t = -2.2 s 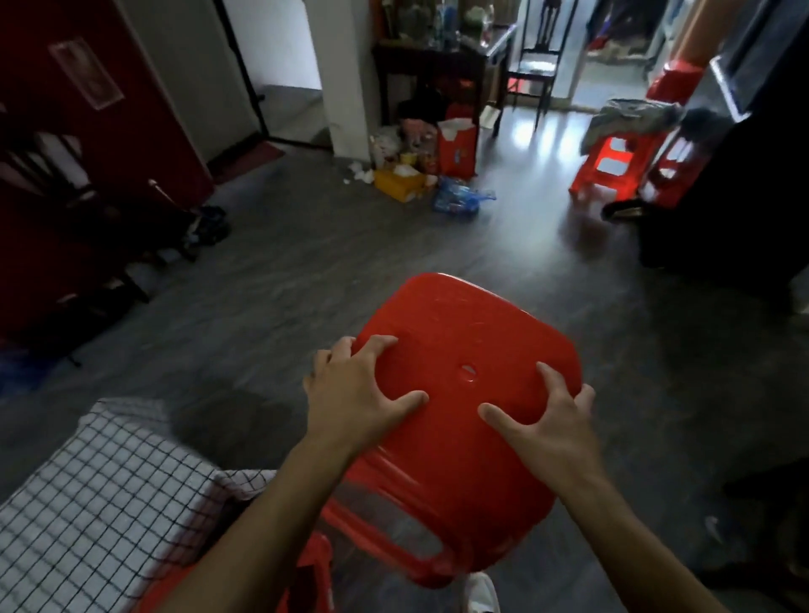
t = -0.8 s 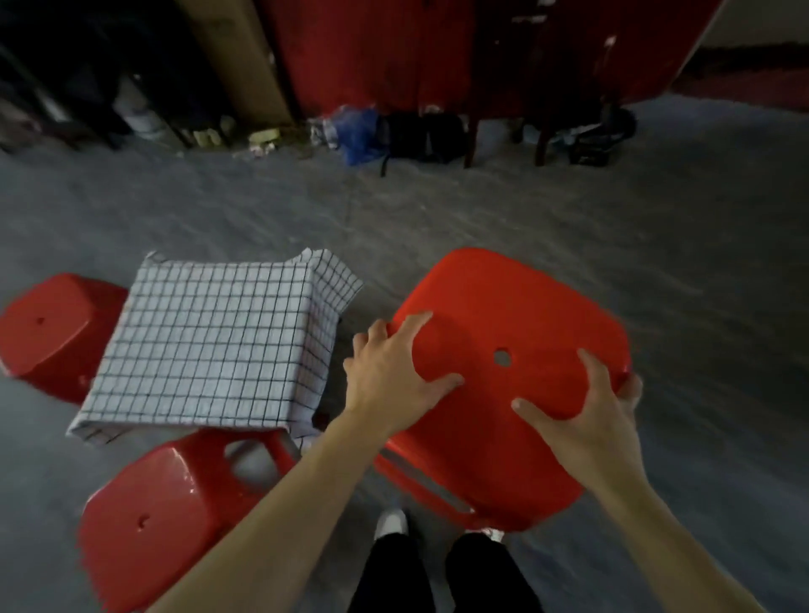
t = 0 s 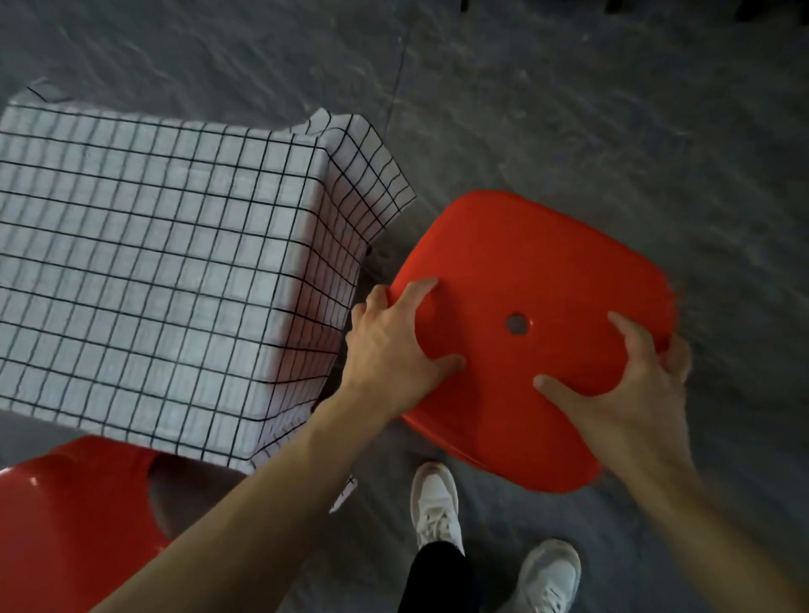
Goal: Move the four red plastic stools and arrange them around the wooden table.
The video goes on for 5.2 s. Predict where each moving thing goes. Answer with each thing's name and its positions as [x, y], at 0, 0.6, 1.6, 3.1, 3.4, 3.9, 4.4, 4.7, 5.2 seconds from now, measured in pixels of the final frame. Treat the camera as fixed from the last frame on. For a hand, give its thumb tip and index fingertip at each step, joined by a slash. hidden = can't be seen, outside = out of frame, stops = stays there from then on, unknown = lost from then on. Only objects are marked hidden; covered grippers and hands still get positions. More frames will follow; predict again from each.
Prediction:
plain red plastic stool: [518, 331] [488, 303] hidden hidden hidden hidden hidden hidden hidden
left hand: [468, 359]/[433, 271] [430, 327]/[415, 243] unknown
right hand: [536, 379]/[615, 306] [500, 363]/[566, 293] unknown

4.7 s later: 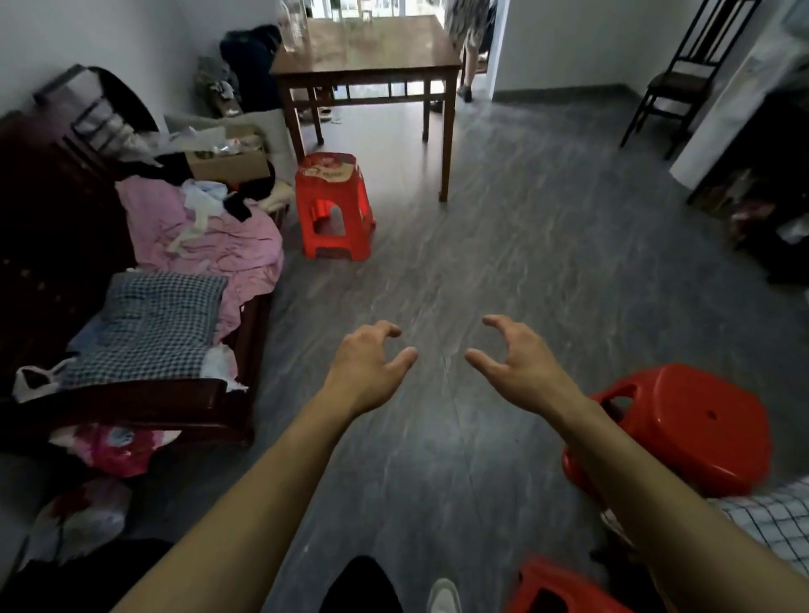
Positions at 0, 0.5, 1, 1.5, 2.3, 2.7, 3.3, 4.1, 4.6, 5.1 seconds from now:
red plastic stool with floral seat: [334, 202] [334, 202] [334, 202] [334, 202] [340, 199] [343, 198] [323, 164] [340, 231] [384, 347] [404, 557]
left hand: [414, 347]/[397, 329] [339, 205]/[332, 203] [306, 149]/[301, 151] [301, 107]/[296, 111] [317, 172]/[306, 162] [319, 168]/[306, 156] [314, 116]/[287, 113] [381, 160]/[351, 175] [444, 254]/[444, 289] [466, 422]/[518, 525]
right hand: [465, 351]/[485, 317] [374, 203]/[390, 185] [341, 144]/[352, 136] [332, 100]/[340, 96] [330, 164]/[343, 158] [330, 166]/[343, 154] [334, 119]/[331, 104] [389, 150]/[342, 147] [423, 232]/[356, 242] [413, 384]/[327, 458]

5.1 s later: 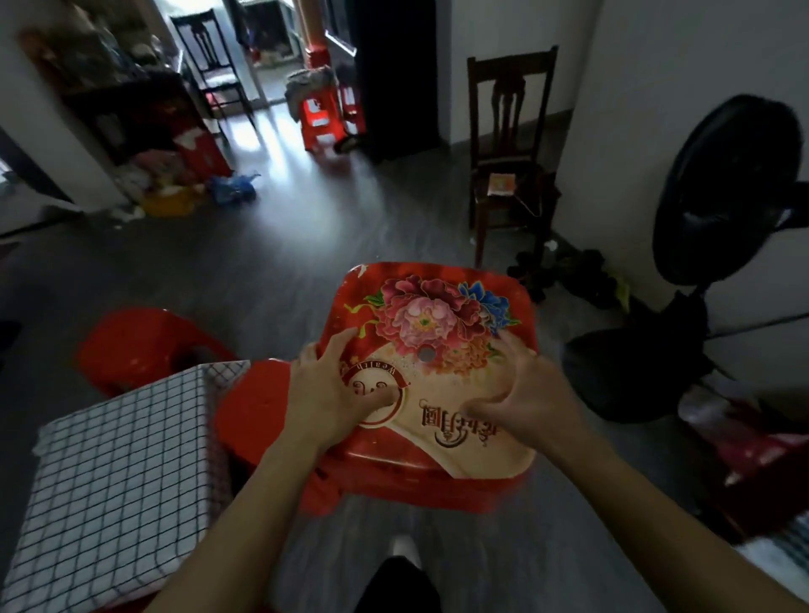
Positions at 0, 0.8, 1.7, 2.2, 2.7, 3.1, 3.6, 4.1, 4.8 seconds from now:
red plastic stool with floral seat: [427, 369] [358, 155] [222, 103] [129, 109] [13, 117] outside outside outside outside
left hand: [397, 391]/[354, 325] [347, 172]/[320, 149] [218, 112]/[192, 115] [130, 122]/[100, 130] [27, 137]/outside outside outside outside outside
right hand: [456, 415]/[495, 329] [380, 175]/[399, 138] [238, 108]/[240, 91] [144, 114]/[138, 100] [35, 127]/[14, 116] outside outside outside outside

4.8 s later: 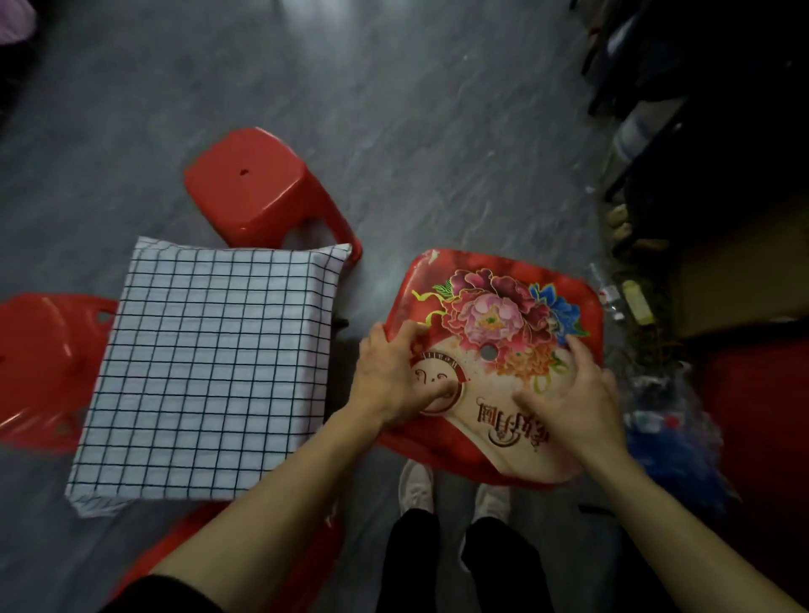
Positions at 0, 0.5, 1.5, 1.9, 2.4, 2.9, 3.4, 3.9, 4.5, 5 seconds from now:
red plastic stool with floral seat: [488, 360] [448, 342] [439, 352] [435, 356] [440, 350] [436, 350] [478, 357] [499, 358] [509, 357] [517, 356]
left hand: [455, 385]/[426, 327] [427, 335]/[412, 304] [412, 317]/[389, 287] [403, 329]/[372, 317] [396, 328]/[363, 301] [397, 329]/[379, 327] [437, 342]/[417, 336] [463, 347]/[441, 330] [475, 349]/[449, 330] [478, 372]/[456, 343]
right hand: [514, 394]/[570, 334] [468, 356]/[506, 319] [455, 369]/[502, 353] [456, 340]/[497, 330] [455, 340]/[503, 320] [463, 342]/[496, 329] [504, 355]/[542, 339] [526, 364]/[565, 345] [535, 371]/[575, 357] [545, 377]/[577, 358]

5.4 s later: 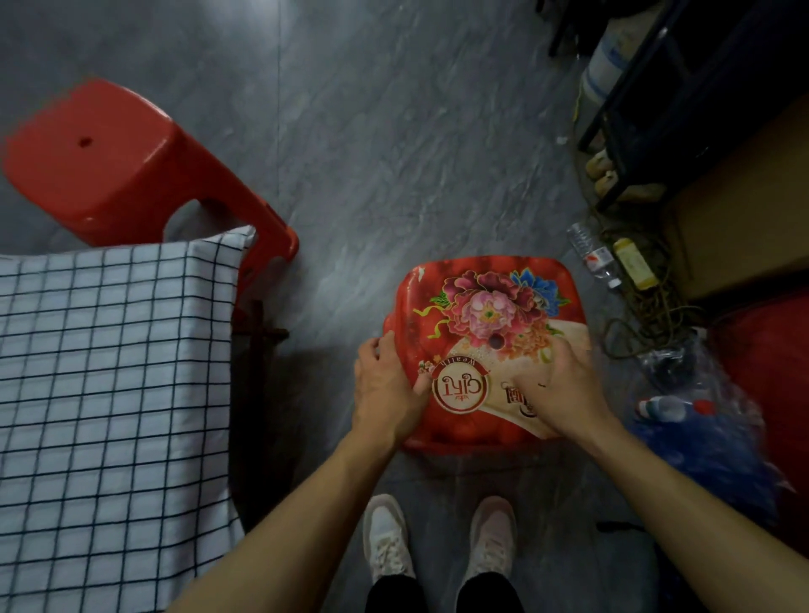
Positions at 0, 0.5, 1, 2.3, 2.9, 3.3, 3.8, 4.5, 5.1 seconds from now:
red plastic stool with floral seat: [490, 348] [467, 357] stops
left hand: [429, 371]/[391, 331] [364, 253]/[296, 202] unknown
right hand: [516, 379]/[548, 336] [499, 284]/[539, 199] unknown

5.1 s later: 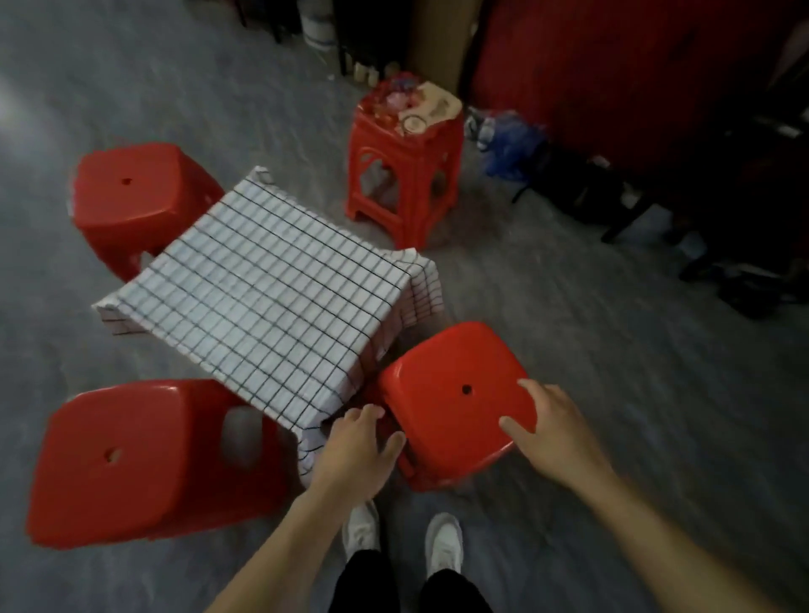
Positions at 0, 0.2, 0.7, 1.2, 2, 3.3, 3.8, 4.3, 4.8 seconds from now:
plain red plastic stool: [460, 398] [460, 398] [462, 402] [457, 409] [458, 406] [518, 443] stops
left hand: [401, 427]/[382, 402] [412, 413]/[396, 390] [447, 420]/[420, 381] [442, 398]/[432, 359] [439, 393]/[410, 364] [505, 434]/[488, 401] [481, 427]/[449, 391] [398, 471]/[357, 421] outside
right hand: [498, 420]/[519, 381] [486, 416]/[507, 382] [479, 411]/[515, 360] [480, 428]/[523, 399] [486, 409]/[524, 382] [553, 460]/[597, 429] [542, 440]/[573, 416] [467, 488]/[501, 436] outside

